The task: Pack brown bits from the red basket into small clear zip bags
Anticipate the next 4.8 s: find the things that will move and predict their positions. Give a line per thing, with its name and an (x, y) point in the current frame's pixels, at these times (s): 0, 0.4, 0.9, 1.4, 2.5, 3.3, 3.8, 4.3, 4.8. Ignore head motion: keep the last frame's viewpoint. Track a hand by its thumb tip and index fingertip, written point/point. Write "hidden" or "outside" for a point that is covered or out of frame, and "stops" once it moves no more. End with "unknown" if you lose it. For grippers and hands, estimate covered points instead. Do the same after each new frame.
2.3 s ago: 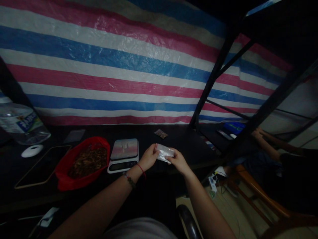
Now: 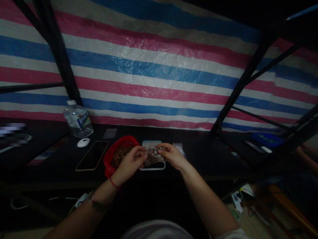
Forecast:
small clear zip bag for brown bits: (154, 155) (154, 160) (152, 163) (152, 167) (151, 165) (131, 141) (123, 143) (127, 144) (128, 138)
left hand: (147, 156)/(145, 153) (150, 159)/(148, 164) (154, 163)/(151, 169) (155, 165)/(152, 172) (147, 166)/(145, 171) (121, 140)/(120, 137) (114, 146)/(114, 139) (116, 149)/(118, 143) (120, 153)/(127, 152)
right hand: (158, 152)/(156, 148) (159, 154)/(157, 151) (150, 169)/(157, 170) (152, 170)/(152, 177) (157, 166)/(161, 172) (136, 144)/(137, 141) (127, 139)/(126, 137) (134, 140)/(130, 138) (130, 132)/(125, 129)

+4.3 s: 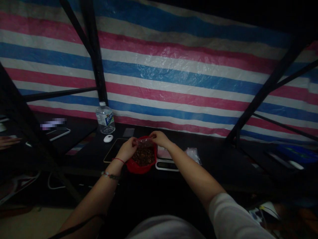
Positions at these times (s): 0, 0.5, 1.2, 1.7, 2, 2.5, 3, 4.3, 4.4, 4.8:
small clear zip bag for brown bits: (145, 143) (146, 137) (152, 135) (198, 144) (193, 153) hidden hidden hidden hidden hidden
smartphone in a tan case: (114, 150) (114, 150) (114, 150) (114, 150) (114, 150) (114, 150) (117, 147) (175, 154) stops
left hand: (137, 146)/(138, 141) (141, 149)/(146, 149) (146, 173)/(151, 155) (148, 159)/(151, 152) (149, 156)/(151, 151) unknown
right hand: (152, 140)/(149, 137) (150, 132)/(146, 129) (158, 130)/(154, 127) (202, 151)/(197, 146) (192, 161)/(191, 153) (190, 159)/(192, 149) (185, 155)/(179, 143) (180, 158)/(174, 149) (178, 164)/(174, 150) (174, 166)/(172, 152)

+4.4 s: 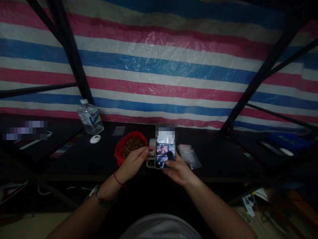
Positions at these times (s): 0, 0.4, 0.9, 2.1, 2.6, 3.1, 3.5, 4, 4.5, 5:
smartphone in a tan case: (165, 149) (164, 151) (162, 152) (158, 154) (159, 156) (158, 157) (155, 159) stops
left hand: (148, 151)/(153, 151) (148, 151)/(152, 154) (149, 151)/(153, 156) (149, 155)/(155, 156) (151, 156)/(156, 156) (150, 157)/(151, 163) (144, 154)/(142, 136) (149, 160)/(148, 141) (149, 162)/(145, 138) (151, 163)/(151, 143)
right hand: (165, 164)/(163, 148) (162, 166)/(161, 150) (162, 167)/(161, 151) (165, 165)/(160, 152) (164, 165)/(159, 152) (164, 167)/(158, 154) (162, 172)/(155, 159) (161, 171)/(155, 160) (162, 159)/(152, 162) (162, 159)/(152, 160)

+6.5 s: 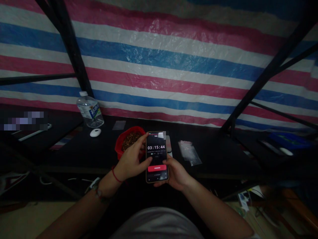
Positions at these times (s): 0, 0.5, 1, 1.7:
right hand: (162, 162)/(156, 154) (157, 169)/(155, 156) (157, 170)/(155, 156) (162, 158)/(155, 153)

